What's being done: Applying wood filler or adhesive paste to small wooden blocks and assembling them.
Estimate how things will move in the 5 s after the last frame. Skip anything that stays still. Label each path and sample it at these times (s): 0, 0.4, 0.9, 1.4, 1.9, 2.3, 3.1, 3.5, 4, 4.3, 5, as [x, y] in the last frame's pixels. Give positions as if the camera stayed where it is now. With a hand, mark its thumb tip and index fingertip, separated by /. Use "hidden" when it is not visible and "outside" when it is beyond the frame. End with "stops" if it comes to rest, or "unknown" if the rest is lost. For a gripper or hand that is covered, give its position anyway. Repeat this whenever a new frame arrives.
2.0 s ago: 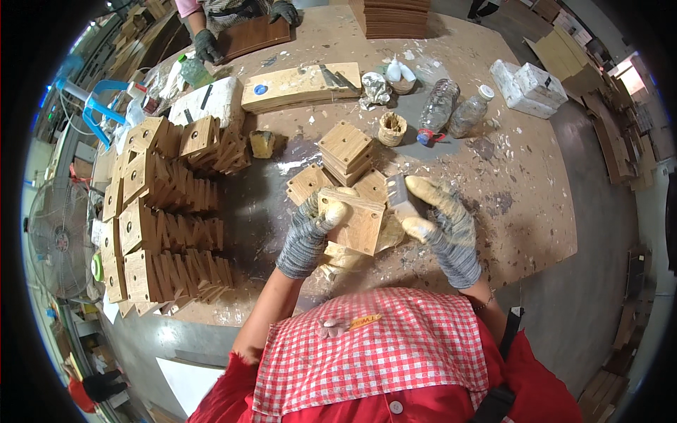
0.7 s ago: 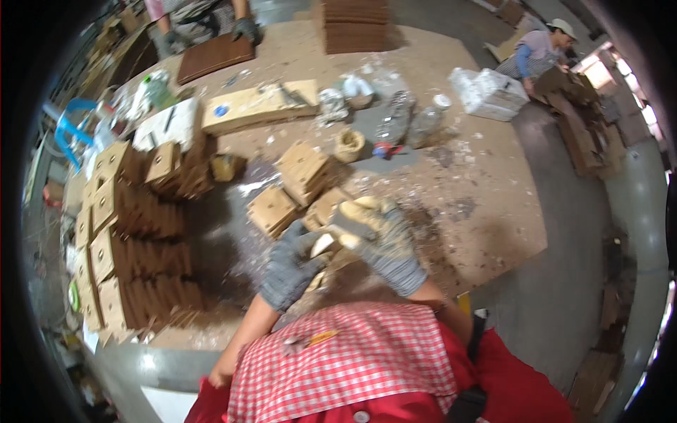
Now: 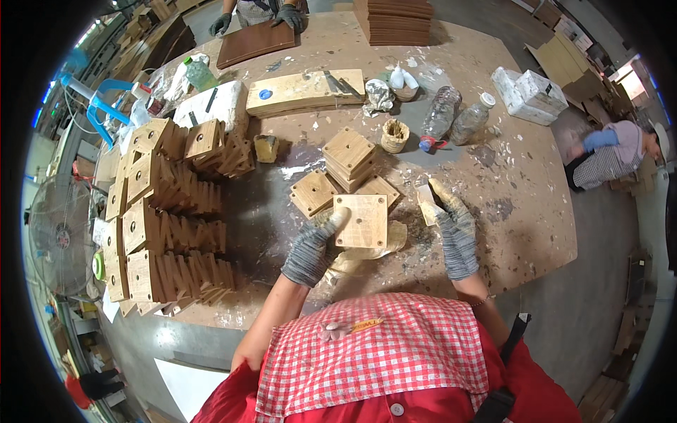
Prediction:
square wooden block with drilled holes: [361, 221] [350, 224] [332, 231] [327, 223] [347, 230] [356, 232] stops
gray sanding sponge with filler-coated face: [427, 204] [426, 217] [422, 227] stops
filler-coated putty knife: [395, 129] [395, 129] [394, 127] [404, 127] [414, 141] [412, 145] [397, 200] [396, 206] [396, 205] [397, 205] [419, 151]
left hand: [342, 209]/[354, 213] [328, 205]/[348, 206] [317, 211]/[357, 209] [295, 223]/[347, 227] [342, 256]/[361, 209] [374, 250]/[363, 206] [373, 247]/[353, 203] [375, 249]/[358, 207] [377, 252]/[356, 206] unknown
right hand: [430, 206]/[434, 183] [410, 216]/[421, 198] [388, 128]/[393, 120] [410, 121]/[411, 120] [430, 146]/[426, 143] [426, 150]/[416, 152] [444, 183]/[425, 186] [441, 184]/[422, 189] [438, 183]/[419, 188] [440, 184]/[421, 189] [444, 148]/[432, 151]

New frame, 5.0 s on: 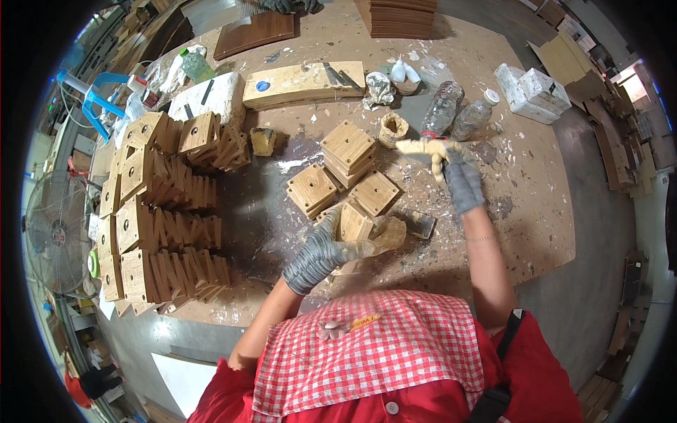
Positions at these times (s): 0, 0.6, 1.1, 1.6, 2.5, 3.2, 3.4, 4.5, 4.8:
square wooden block with drilled holes: [354, 225] [344, 220] [318, 210] [327, 217] [338, 221] [330, 216] [332, 214] [354, 216] [351, 210]
filler-coated putty knife: [421, 147] [400, 124] [394, 124] stops
stained beige rag: [384, 237] [384, 237] [359, 255] [359, 231] [376, 240] [367, 231] [375, 209] [383, 235] [373, 259]
left hand: [372, 252]/[357, 203] [369, 253]/[332, 196] [352, 230]/[315, 187] [359, 235]/[313, 195] [359, 243]/[320, 200] [364, 237]/[317, 195] [357, 235]/[331, 201] [349, 209]/[349, 214] [344, 204]/[353, 204]
right hand: [446, 144]/[434, 147] [405, 129]/[412, 119] [396, 249]/[398, 235] [359, 228]/[360, 211] [375, 220]/[367, 220] [376, 205]/[365, 209] [397, 207]/[394, 193] [384, 216]/[381, 216] [376, 245]/[379, 227]

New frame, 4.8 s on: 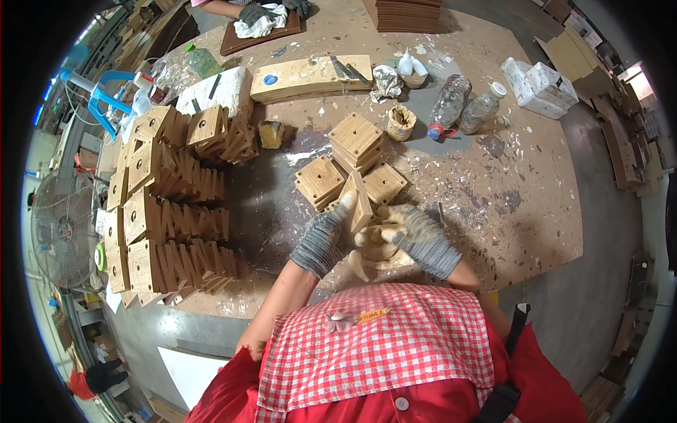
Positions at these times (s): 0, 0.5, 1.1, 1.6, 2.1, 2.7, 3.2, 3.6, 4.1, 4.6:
square wooden block with drilled holes: [358, 201] [354, 223] [347, 214] [355, 211] [363, 219] [360, 220] [359, 220] [360, 224] [344, 205] [341, 216]
gray sanding sponge with filler-coated face: [433, 214] [433, 214] [427, 214] [398, 194] [402, 186] [400, 205] [406, 186] [391, 203] [393, 228] [367, 223]
left hand: [351, 195]/[360, 196] [352, 230]/[318, 175] [332, 204]/[347, 195] [365, 226]/[359, 197] [358, 233]/[356, 206] [364, 234]/[358, 209] [358, 208]/[360, 199] [339, 195]/[345, 187] [317, 183]/[332, 177] [330, 183]/[358, 185]
right hand: [382, 237]/[386, 218] [367, 239]/[367, 221] [426, 226]/[424, 201] [409, 221]/[409, 184] [410, 207]/[410, 176] [409, 222]/[407, 193] [414, 210]/[416, 176] [395, 229]/[391, 201] [394, 254]/[393, 226] [374, 251]/[369, 221]

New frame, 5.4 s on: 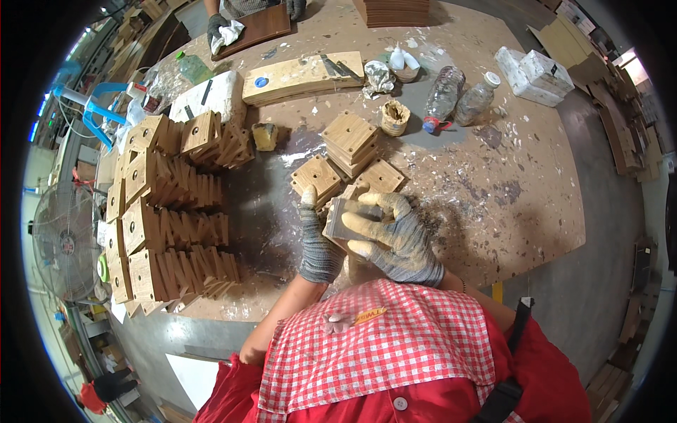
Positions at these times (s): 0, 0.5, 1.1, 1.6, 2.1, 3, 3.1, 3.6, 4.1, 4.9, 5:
square wooden block with drilled holes: [341, 226] [356, 228] [350, 224] [328, 200] [325, 197] [277, 180] [267, 174] [196, 128] [200, 126] [195, 133] [195, 133]
gray sanding sponge with filler-coated face: [350, 220] [377, 184] [368, 196] [367, 220] [369, 208] [385, 225] [382, 227] [390, 241] [434, 223] [390, 218] [378, 220]
left hand: [308, 189]/[355, 182] [326, 206]/[349, 194] [331, 224]/[345, 213] [306, 195]/[333, 171] [308, 189]/[328, 179] [259, 176]/[276, 174] [252, 172]/[267, 168] [186, 132]/[204, 129] [186, 136]/[194, 133] [397, 235]/[379, 207] [390, 237]/[370, 210]
right hand: [357, 246]/[347, 222] [381, 208]/[380, 180] [374, 214]/[371, 189] [374, 248]/[367, 220] [374, 230]/[372, 201] [390, 241]/[385, 217] [388, 244]/[382, 220] [389, 260]/[387, 237] [425, 242]/[438, 217] [402, 105]/[404, 97] [385, 108]/[385, 99]

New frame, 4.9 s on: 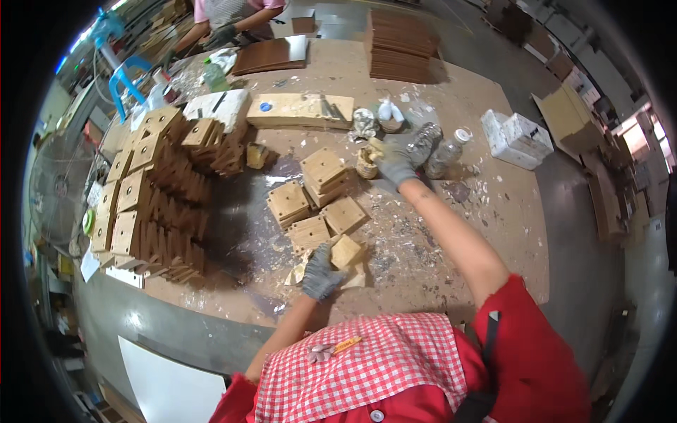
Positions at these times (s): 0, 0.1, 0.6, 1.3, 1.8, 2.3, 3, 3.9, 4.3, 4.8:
gray sanding sponge with filler-coated face: [345, 252] [334, 252] [335, 254] [331, 255] [340, 252] [348, 250] [365, 257] [366, 254] [363, 253] [360, 255]
filler-coated putty knife: [371, 154] [360, 157] [357, 157] [350, 158] [377, 175] [387, 244] [392, 256] [397, 268] [397, 277] [401, 264]
left hand: [349, 268]/[337, 240] [342, 268]/[329, 241] [343, 270]/[328, 246] [340, 272]/[320, 247] [345, 269]/[330, 243] [356, 266]/[342, 236] [378, 272]/[364, 239] [378, 269]/[364, 238] [370, 272]/[359, 239] [366, 273]/[359, 242]
right hand: [373, 154]/[376, 147] [359, 154]/[361, 147] [356, 158]/[356, 156] [350, 159]/[353, 155] [389, 180]/[385, 180] [404, 246]/[398, 244] [406, 268]/[402, 255] [405, 280]/[406, 272] [404, 288]/[409, 283] [412, 272]/[407, 264]

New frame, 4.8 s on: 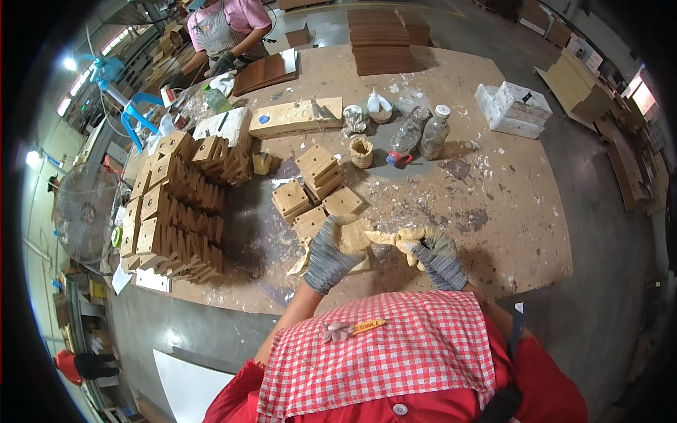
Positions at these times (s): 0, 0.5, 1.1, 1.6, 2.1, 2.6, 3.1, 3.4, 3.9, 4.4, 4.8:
gray sanding sponge with filler-coated face: [355, 235] [357, 240] [346, 235] [345, 233] [360, 225] [387, 237] [390, 237] [393, 240] [390, 238] [393, 217] [391, 207]
filler-coated putty knife: [392, 239] [390, 233] [372, 217] [367, 149] [360, 148] stops
square wooden block with drilled holes: [310, 223] [310, 223] [310, 223] [310, 223] [310, 223] [312, 224] [311, 226] [334, 248] [346, 260] [356, 223] [347, 220]
left hand: [363, 252]/[353, 222] [364, 255]/[353, 228] [354, 249]/[343, 228] [358, 245]/[344, 234] [372, 235]/[359, 229] [319, 235]/[309, 211] [311, 243]/[308, 234] [340, 261]/[343, 249] [347, 263]/[345, 248] [357, 232]/[358, 223] [316, 202]/[340, 201]
right hand: [406, 247]/[401, 240] [406, 236]/[402, 232] [391, 219]/[385, 217] [369, 144]/[372, 136] [371, 217]/[359, 229] [402, 228]/[387, 227] [403, 230]/[387, 233] [403, 236]/[390, 236] [404, 232]/[392, 230] [415, 213]/[385, 212] [410, 206]/[395, 195]

